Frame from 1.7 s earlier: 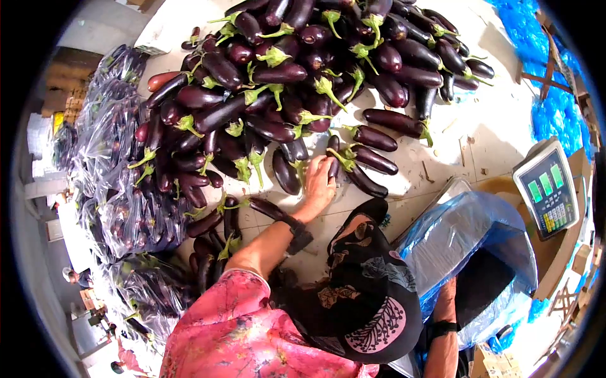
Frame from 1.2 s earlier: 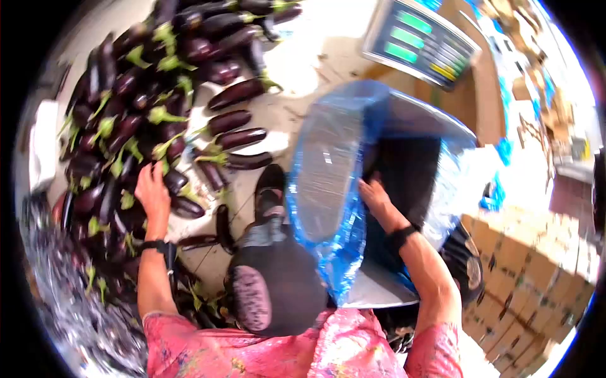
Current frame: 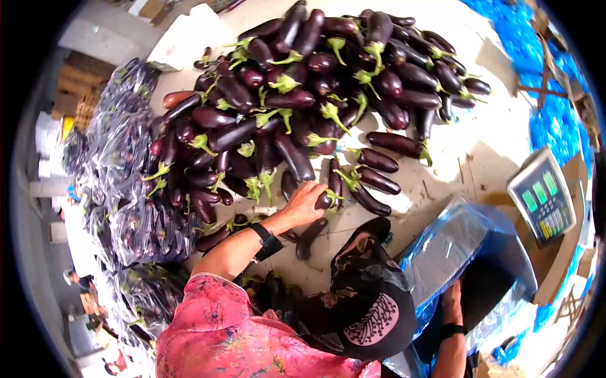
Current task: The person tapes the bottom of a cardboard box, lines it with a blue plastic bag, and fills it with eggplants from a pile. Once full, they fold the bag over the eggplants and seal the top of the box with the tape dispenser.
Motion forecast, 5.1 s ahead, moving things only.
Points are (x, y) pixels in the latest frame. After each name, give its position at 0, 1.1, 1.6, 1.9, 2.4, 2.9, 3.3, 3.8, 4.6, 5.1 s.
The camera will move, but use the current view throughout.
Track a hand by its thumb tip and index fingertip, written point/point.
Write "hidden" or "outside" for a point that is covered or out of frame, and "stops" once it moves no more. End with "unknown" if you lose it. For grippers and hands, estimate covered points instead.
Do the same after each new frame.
dark purple eggplant: (318, 198) (379, 237) (466, 336) (441, 297) (437, 295) (434, 292) (431, 290) hidden hidden hidden
large purple eggplant: (294, 157) (294, 157) (294, 157) (293, 156) (295, 191) (315, 212) (457, 313) (450, 314) (450, 305) hidden
left hand: (321, 209)/(324, 187) (377, 256)/(402, 200) (304, 180)/(325, 171) (300, 170)/(318, 165) (291, 204)/(304, 182) (331, 172)/(347, 186) (499, 294)/(488, 270) (447, 298)/(447, 281) (431, 280)/(432, 276) (473, 284)/(475, 279)
right hand: (448, 274)/(450, 267) (474, 324)/(481, 265) (492, 317)/(497, 300) (441, 280)/(449, 285) (423, 280)/(431, 279) (420, 287)/(433, 276) (470, 285)/(450, 283) (467, 281)/(457, 280) (454, 273)/(458, 284) (458, 284)/(464, 280)

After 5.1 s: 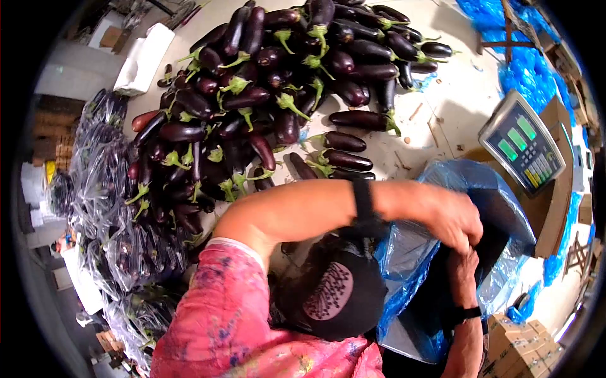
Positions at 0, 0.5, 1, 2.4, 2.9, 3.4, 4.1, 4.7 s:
glossy purple eggplant: (287, 125) (288, 116) (310, 170) (442, 270) hidden hidden hidden hidden
plump purple eggplant: hidden hidden hidden (236, 156) (232, 151) (262, 166) (480, 267) (457, 249)
left hand: (458, 246)/(460, 240) (300, 127)/(276, 118) (286, 182)/(312, 176) (273, 186)/(273, 176) (244, 167)/(222, 149) (237, 180)/(253, 166) (410, 200)/(418, 182) (287, 196)/(289, 190)
right hand: (450, 249)/(457, 244) (449, 250)/(455, 249) (450, 255)/(459, 247) (425, 251)/(449, 227) (424, 249)/(449, 223) (440, 248)/(448, 234) (481, 260)/(488, 244) (464, 233)/(484, 228)

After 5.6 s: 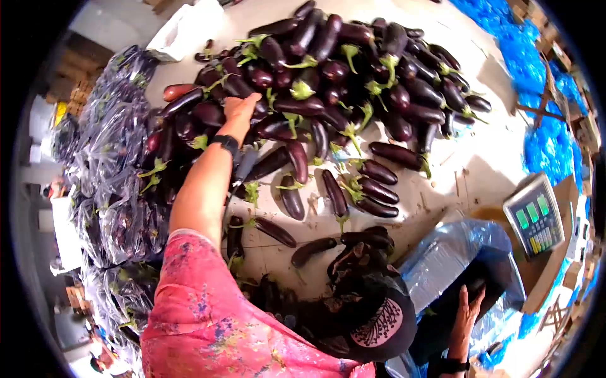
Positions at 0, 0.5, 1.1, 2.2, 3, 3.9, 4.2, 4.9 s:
slender dark eggplant: (241, 92) (300, 181) (318, 187) stops
thick eggplant with a curved stem: (210, 114) (210, 114) (222, 121) (494, 341) (440, 334) (436, 329) (434, 333) (452, 339)
left hand: (260, 98)/(242, 102) (305, 196)/(293, 179) (208, 124)/(214, 108) (459, 369)/(490, 318) (441, 338)/(444, 311) (411, 342)/(417, 318) (410, 337)/(414, 323) (400, 222)/(396, 211)
right hand: (465, 288)/(482, 280) (463, 290)/(479, 282) (458, 297)/(470, 287) (519, 359)/(518, 317) (474, 330)/(482, 319) (456, 305)/(461, 305) (458, 307)/(463, 308) (470, 333)/(478, 327)

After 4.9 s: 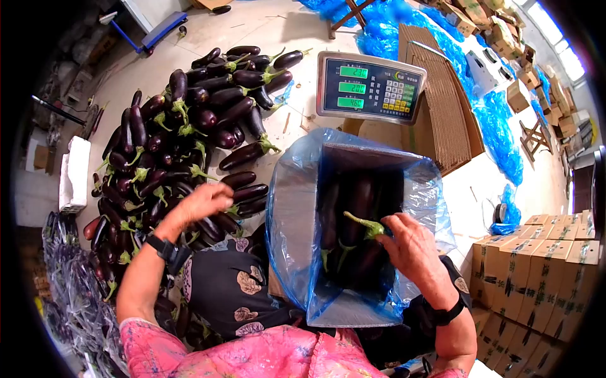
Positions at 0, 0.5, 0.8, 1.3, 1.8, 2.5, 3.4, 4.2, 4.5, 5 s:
thick eggplant with a curved stem: (367, 257) (359, 266) (357, 271) hidden hidden hidden hidden (356, 277) (352, 283) hidden
tapered purple eggplant: hidden hidden (141, 280) (141, 280) (139, 279) (151, 268) (172, 246) hidden hidden hidden
large long-stemmed eggplant: hidden hidden (127, 296) (127, 296) (127, 296) (127, 296) (129, 296) (153, 259) (146, 251) (269, 277)
left hand: (229, 205)/(230, 200) (221, 266)/(223, 266) (192, 275)/(193, 275) (150, 290)/(141, 290) (144, 274)/(125, 267) (132, 271)/(135, 267) (136, 298)/(121, 299) (158, 280)/(166, 269) (144, 283)/(159, 260) (221, 342)/(241, 286)
right hand: (382, 238)/(387, 225) (350, 260)/(348, 244) (343, 261)/(341, 251) (350, 261)/(354, 248) (348, 265)/(352, 250) (353, 262)/(351, 251) (355, 265)/(354, 253) (353, 268)/(350, 257) (353, 267)/(352, 256) (240, 272)/(249, 226)

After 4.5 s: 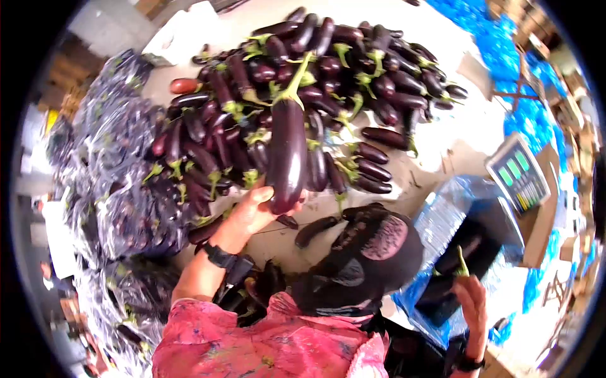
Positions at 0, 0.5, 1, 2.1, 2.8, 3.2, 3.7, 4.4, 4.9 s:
thick eggplant with a curved stem: (447, 301) hidden hidden hidden hidden hidden hidden hidden (491, 295)
large long-stemmed eggplant: (287, 154) (500, 268) (469, 303) (471, 278) (503, 246) (491, 260) (483, 298) (471, 283) (443, 269)
left hand: (270, 187)/(295, 173) (471, 307)/(472, 266) (492, 271)/(485, 249) (518, 238)/(508, 234) (529, 248)/(527, 229) (537, 210)/(529, 211) (524, 227)/(540, 227) (494, 232)/(497, 229) (469, 224)/(473, 225)
right hand: (458, 289)/(458, 281) (527, 259)/(506, 232) (493, 288)/(482, 272) (476, 282)/(474, 269) (489, 271)/(492, 248) (465, 285)/(483, 265) (477, 326)/(479, 306) (471, 304)/(474, 290) (435, 285)/(447, 275)

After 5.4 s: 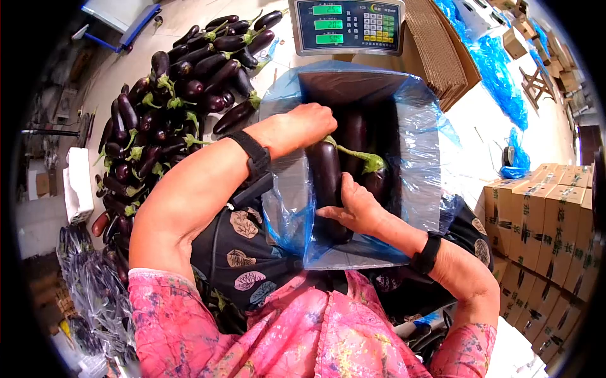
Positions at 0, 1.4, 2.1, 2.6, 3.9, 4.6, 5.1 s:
thick eggplant with a curved stem: (375, 184) (375, 184) (375, 184) (375, 184) (375, 184) (375, 184) (378, 211)
blue plastic bag: (352, 168) (352, 168) (354, 169) (361, 172) (348, 189) (372, 175) (372, 170)
left hand: (317, 133)/(320, 130) (278, 110)/(279, 92) (287, 116)/(278, 86) (318, 85)/(318, 68) (276, 110)/(273, 103) (322, 96)/(325, 84) (375, 182)/(386, 177)
right hand: (319, 214)/(344, 178) (433, 144)/(452, 118) (425, 157)/(429, 143) (447, 118)/(440, 120) (404, 218)/(410, 202) (438, 204)/(432, 206) (422, 223)/(423, 222)

